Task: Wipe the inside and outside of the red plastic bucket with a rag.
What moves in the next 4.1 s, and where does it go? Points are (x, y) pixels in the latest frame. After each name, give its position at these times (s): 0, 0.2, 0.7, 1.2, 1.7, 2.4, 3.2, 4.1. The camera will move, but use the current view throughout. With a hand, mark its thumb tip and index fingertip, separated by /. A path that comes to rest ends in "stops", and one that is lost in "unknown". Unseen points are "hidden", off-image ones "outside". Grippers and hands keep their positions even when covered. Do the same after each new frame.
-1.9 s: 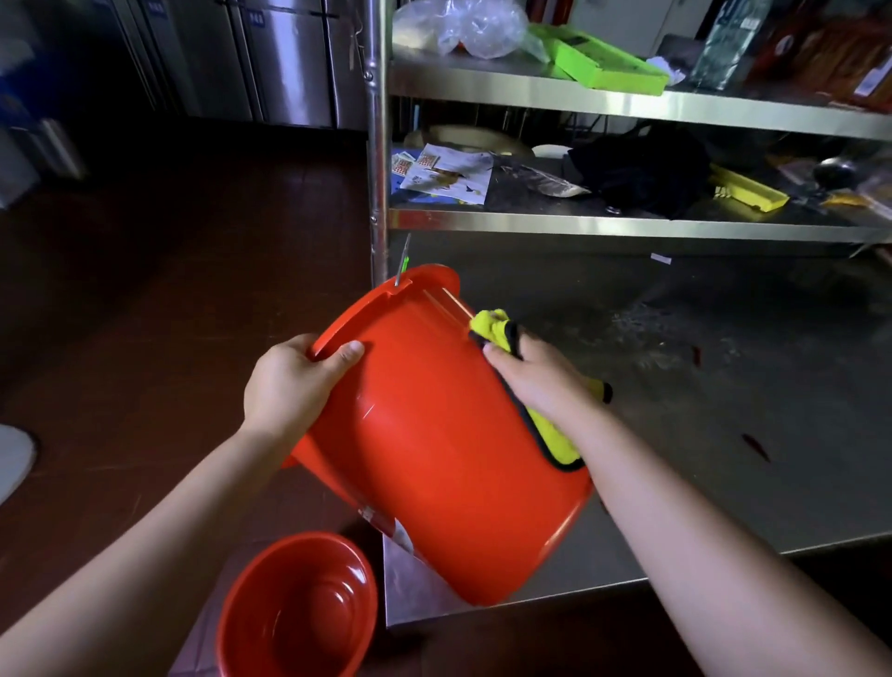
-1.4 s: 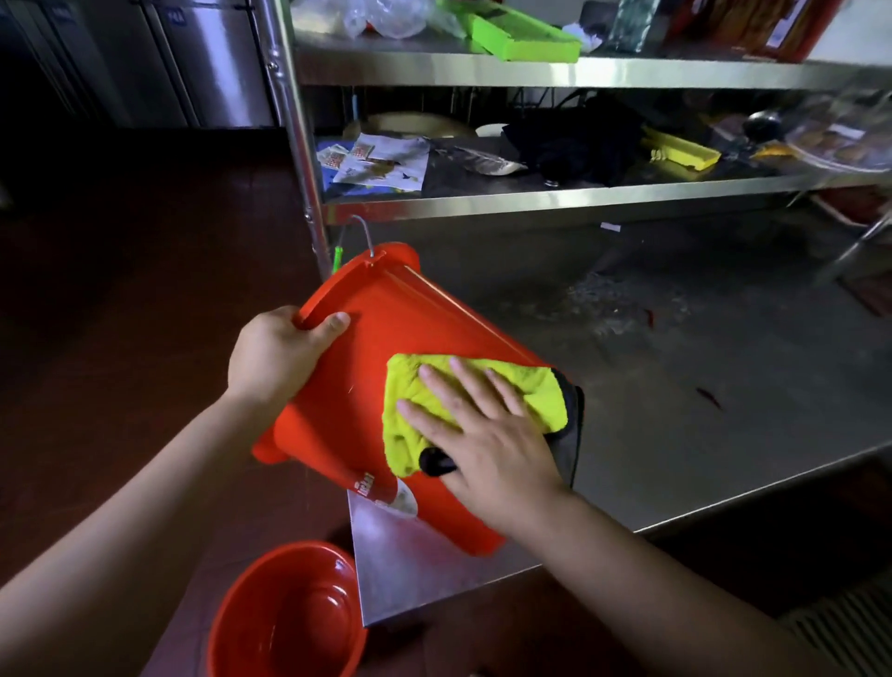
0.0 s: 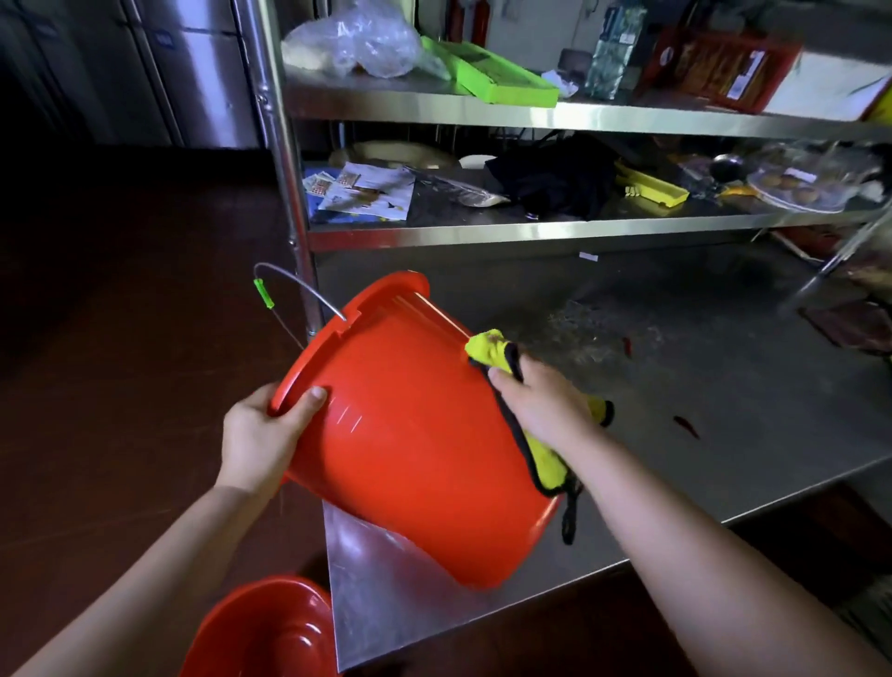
red plastic bucket with wire handle: (418, 433) (416, 437) (435, 452) (414, 478) (420, 487) (418, 490) (439, 452) (442, 409)
yellow and gray rag: (532, 416) (512, 402) (438, 384) (471, 447) (453, 434) (462, 375) (466, 417) (477, 482)
left hand: (324, 389)/(311, 400) (317, 402)/(306, 403) (303, 392)/(265, 380) (326, 348)/(332, 396) (298, 381)/(309, 426) (255, 428)/(279, 457) (309, 379)/(325, 412) (312, 382)/(331, 420)
right hand: (491, 367)/(495, 359) (465, 350)/(470, 340) (369, 397)/(370, 330) (412, 480)/(409, 400) (382, 452)/(395, 374) (416, 330)/(428, 353) (409, 428)/(405, 358) (431, 528)/(391, 467)

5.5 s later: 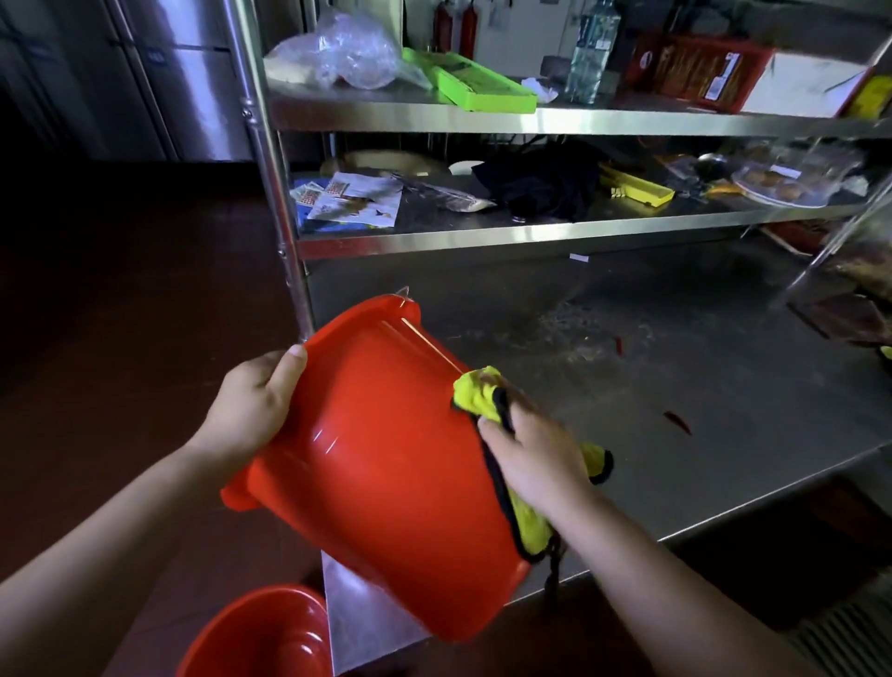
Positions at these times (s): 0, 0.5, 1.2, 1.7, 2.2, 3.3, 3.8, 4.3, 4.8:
red plastic bucket with wire handle: (390, 468) (394, 461) (407, 453) (386, 467) (368, 465) (380, 475) (378, 464) (348, 497) (357, 504)
yellow and gray rag: (523, 461) (385, 413) (412, 397) (528, 474) (453, 446) (380, 412) (486, 439) (448, 470) (355, 444)
left hand: (299, 343)/(314, 364) (268, 351)/(266, 403) (263, 404)/(277, 434) (254, 432)/(270, 464) (284, 327)/(299, 371) (230, 426)/(254, 455) (234, 443)/(225, 470) (255, 347)/(282, 398) (239, 411)/(257, 427)
right hand: (480, 416)/(480, 393) (305, 456)/(307, 373) (352, 384)/(366, 328) (485, 439)/(497, 387) (376, 443)/(406, 373) (300, 407)/(313, 342) (426, 419)/(435, 365) (370, 485)/(386, 416) (275, 466)/(274, 398)

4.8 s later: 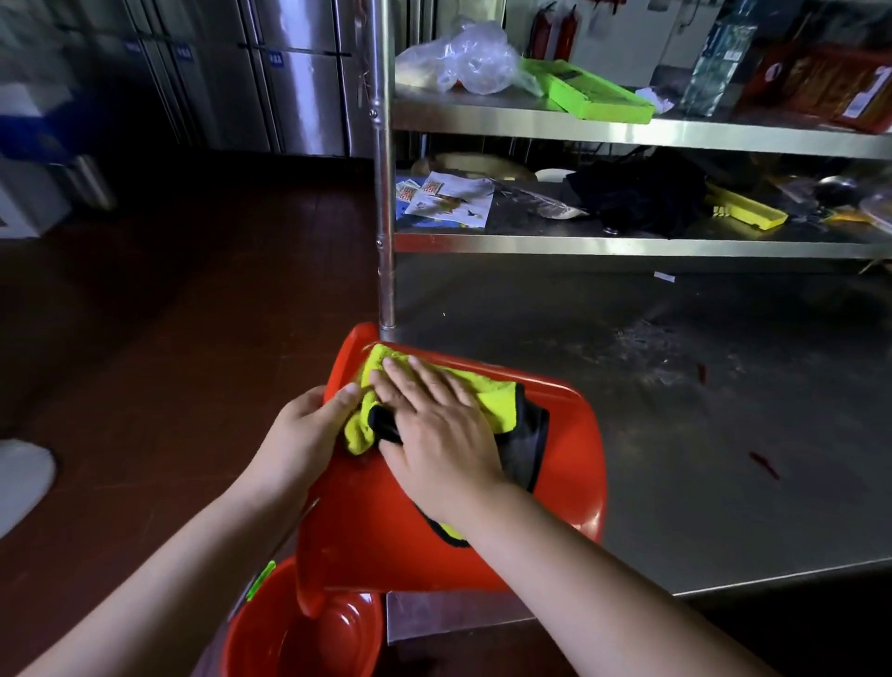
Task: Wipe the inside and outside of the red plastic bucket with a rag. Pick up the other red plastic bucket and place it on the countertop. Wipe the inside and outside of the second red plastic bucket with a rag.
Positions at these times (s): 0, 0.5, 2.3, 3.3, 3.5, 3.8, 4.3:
red plastic bucket with wire handle: (446, 482) (289, 521) (261, 587) (219, 554) (178, 506) (159, 447) (391, 420)
smaller red plastic bucket: (304, 631) (304, 631) (208, 501) (203, 511) stops
yellow and gray rag: (449, 426) (422, 442) (286, 568) (254, 558) (240, 521) (231, 477) (399, 554)
left hand: (354, 379)/(366, 396) (133, 517)/(163, 521) (199, 569)/(205, 560) (153, 563)/(138, 556) (94, 505)/(81, 507) (46, 442)/(39, 436) (236, 439)/(226, 438)
right hand: (378, 434)/(381, 373) (369, 428)/(358, 382) (290, 548)/(277, 539) (255, 516)/(267, 509) (238, 481)/(257, 480) (220, 423)/(229, 423) (349, 481)/(365, 437)

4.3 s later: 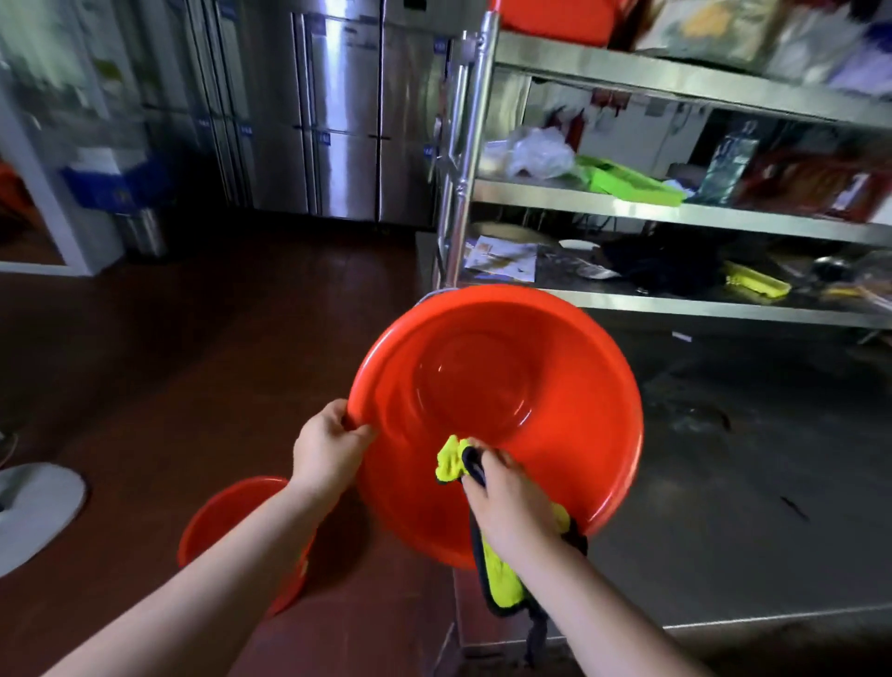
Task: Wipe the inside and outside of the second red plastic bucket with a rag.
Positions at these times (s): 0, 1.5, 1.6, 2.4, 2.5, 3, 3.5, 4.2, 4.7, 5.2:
red plastic bucket with wire handle: (495, 419) (553, 442) (549, 436) (558, 435) (558, 437) (550, 440) (557, 443) (557, 450) (550, 457) (549, 461)
yellow and gray rag: (505, 530) (515, 487) (521, 473) (495, 494) (501, 494) (539, 455) (492, 506) (541, 463) (498, 516) (485, 511)
left hand: (371, 428)/(363, 426) (434, 479)/(433, 473) (429, 467)/(429, 468) (437, 478)/(431, 474) (436, 471)/(429, 470) (430, 476)/(431, 464) (436, 486)/(438, 478) (428, 481)/(425, 476) stops
right hand: (462, 467)/(470, 434) (477, 462)/(497, 441) (487, 448)/(507, 434) (451, 489)/(468, 454) (464, 482)/(479, 448) (498, 439)/(520, 422) (454, 505)/(467, 465) (498, 450)/(521, 434) (458, 526)/(465, 477) (442, 518)/(455, 478)

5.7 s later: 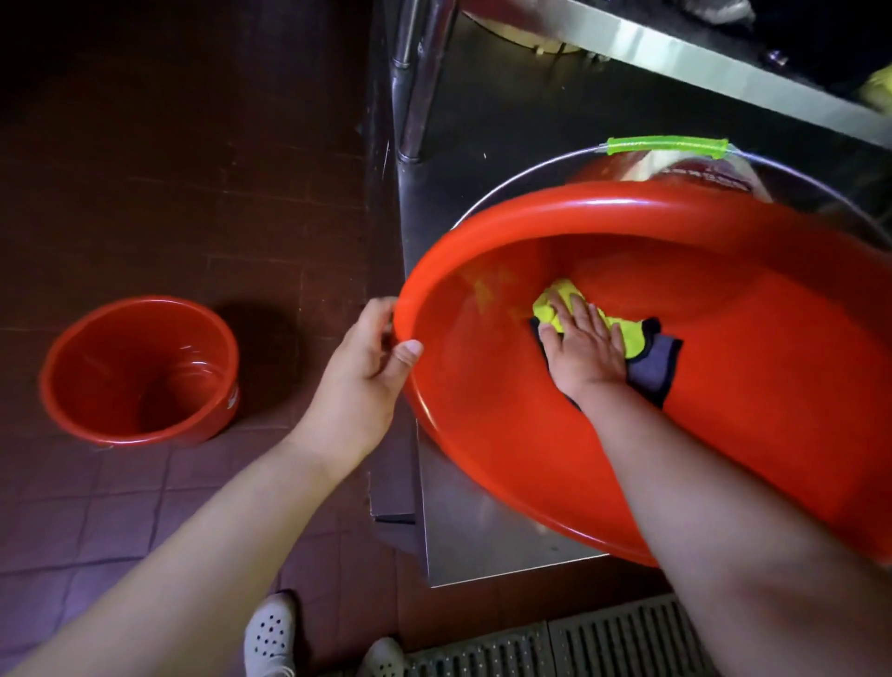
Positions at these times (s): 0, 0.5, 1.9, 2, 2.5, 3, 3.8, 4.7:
red plastic bucket with wire handle: (655, 370) (672, 387) (626, 342) (624, 341) (622, 363) (612, 354) (628, 379) (629, 332)
yellow and gray rag: (606, 342) (546, 419) (503, 415) (526, 384) (559, 353) (498, 400) (497, 432) (554, 346)
left hand: (421, 338)/(423, 311) (436, 410)/(444, 392) (394, 378)/(400, 370) (382, 363)/(387, 360) (409, 405)/(415, 383) (373, 386)/(383, 372) (399, 426)/(405, 404) (406, 416)/(421, 398)
right hand: (543, 325)/(556, 294) (472, 418)/(486, 361) (444, 408)/(455, 353) (468, 374)/(480, 329) (496, 324)/(514, 302) (436, 388)/(452, 339) (426, 430)/(446, 373) (492, 318)/(510, 294)

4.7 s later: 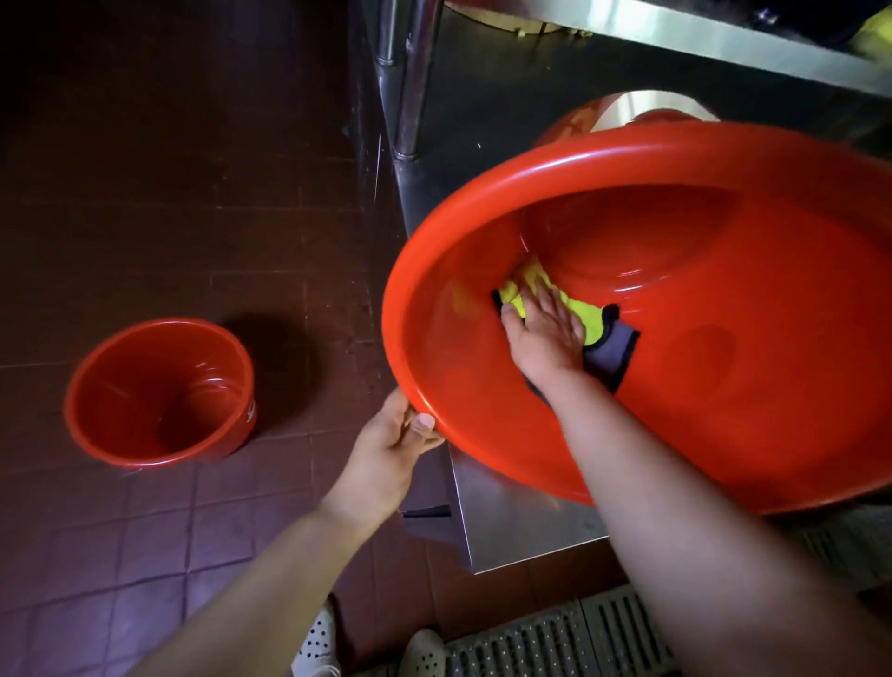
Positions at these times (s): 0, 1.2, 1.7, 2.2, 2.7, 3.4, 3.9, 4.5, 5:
red plastic bucket with wire handle: (648, 307) (677, 349) (668, 337) (665, 350) (671, 356) (670, 330) (673, 332) (665, 341) (685, 351)
yellow and gray rag: (569, 328) (558, 371) (577, 344) (559, 360) (560, 358) (521, 386) (592, 333) (523, 394) (601, 339)
left hand: (436, 410)/(448, 392) (450, 399)/(445, 387) (429, 342)/(429, 310) (432, 416)/(433, 394) (420, 365)/(430, 335) (422, 382)/(424, 361) (423, 317)/(432, 295) (421, 368)/(419, 350) (434, 310)/(433, 285)
right hand: (505, 307)/(520, 281) (500, 329)/(522, 306) (520, 332)/(530, 296) (494, 348)/(510, 312) (502, 351)/(513, 305) (454, 390)/(472, 333) (537, 317)/(554, 290) (455, 398)/(479, 337) (547, 316)/(567, 294)

